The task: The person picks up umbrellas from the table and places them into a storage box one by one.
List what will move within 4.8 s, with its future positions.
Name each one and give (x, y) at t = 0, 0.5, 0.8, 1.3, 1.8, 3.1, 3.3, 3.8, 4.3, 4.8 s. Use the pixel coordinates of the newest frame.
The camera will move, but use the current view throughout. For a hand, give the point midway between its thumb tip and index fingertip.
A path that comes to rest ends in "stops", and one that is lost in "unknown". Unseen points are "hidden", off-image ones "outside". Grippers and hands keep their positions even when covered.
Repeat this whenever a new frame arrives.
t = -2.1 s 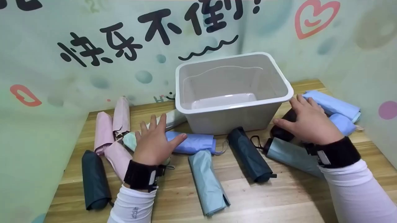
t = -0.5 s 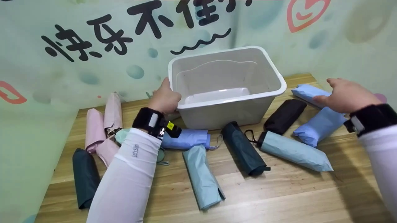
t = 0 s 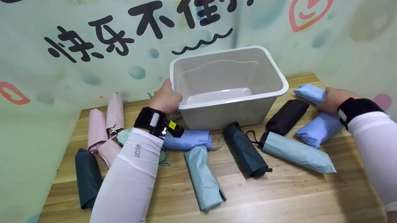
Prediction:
light blue folded umbrella: (318, 97) (315, 99) (314, 79) (289, 51) (240, 69) (237, 78) (237, 77) (239, 89) (240, 93) (240, 93)
right hand: (322, 95) (325, 100) (318, 82) (285, 46) (240, 67) (233, 81) (233, 80) (240, 86) (235, 72) (291, 55)

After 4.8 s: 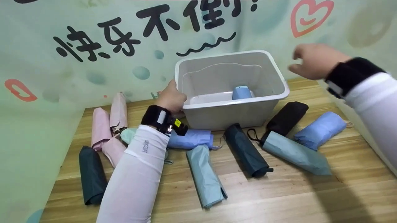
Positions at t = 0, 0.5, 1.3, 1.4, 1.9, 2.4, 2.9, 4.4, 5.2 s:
periwinkle blue folded umbrella: (321, 131) (321, 131) (323, 136) (324, 136) (332, 122) (285, 93) (243, 67) (230, 88) (229, 91)
right hand: (292, 59) (321, 104) (310, 117) (311, 116) (315, 97) unknown

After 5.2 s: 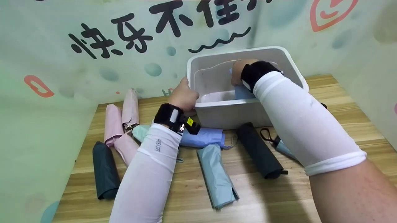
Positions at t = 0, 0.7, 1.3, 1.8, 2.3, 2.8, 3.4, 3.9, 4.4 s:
right hand: (239, 78) (244, 72) (247, 70) (260, 56) (290, 36) (326, 49) (311, 90) (304, 101) (299, 105)

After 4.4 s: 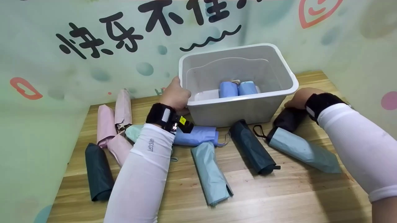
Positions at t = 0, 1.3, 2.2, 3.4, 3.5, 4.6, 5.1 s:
black folded umbrella: (293, 115) (310, 116) (303, 65) (223, 67) (221, 68) (207, 93) (207, 93)
right hand: (291, 102) (299, 98) (296, 35) (215, 32) (214, 36) (218, 62) (223, 65)

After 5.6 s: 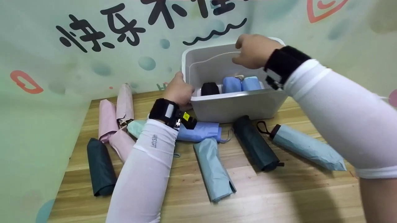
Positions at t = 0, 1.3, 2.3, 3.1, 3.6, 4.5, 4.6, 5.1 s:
pale teal folded umbrella with black handle: (306, 147) (306, 147) (314, 147) (313, 149) (312, 151) (313, 150) (312, 150) (324, 143)
right hand: (235, 48) (281, 116) (282, 133) (281, 132) (281, 131) (278, 125) (276, 124) (269, 116)

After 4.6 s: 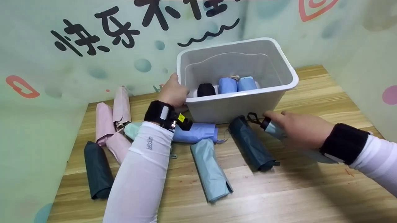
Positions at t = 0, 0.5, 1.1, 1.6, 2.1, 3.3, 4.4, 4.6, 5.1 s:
pale teal folded umbrella with black handle: (297, 140) (292, 130) (285, 117) (269, 78) (254, 52) (238, 65) (241, 69) (241, 71) (235, 82)
right hand: (272, 123) (264, 115) (255, 99) (247, 55) (238, 24) (228, 42) (234, 49) (236, 51) (245, 60)

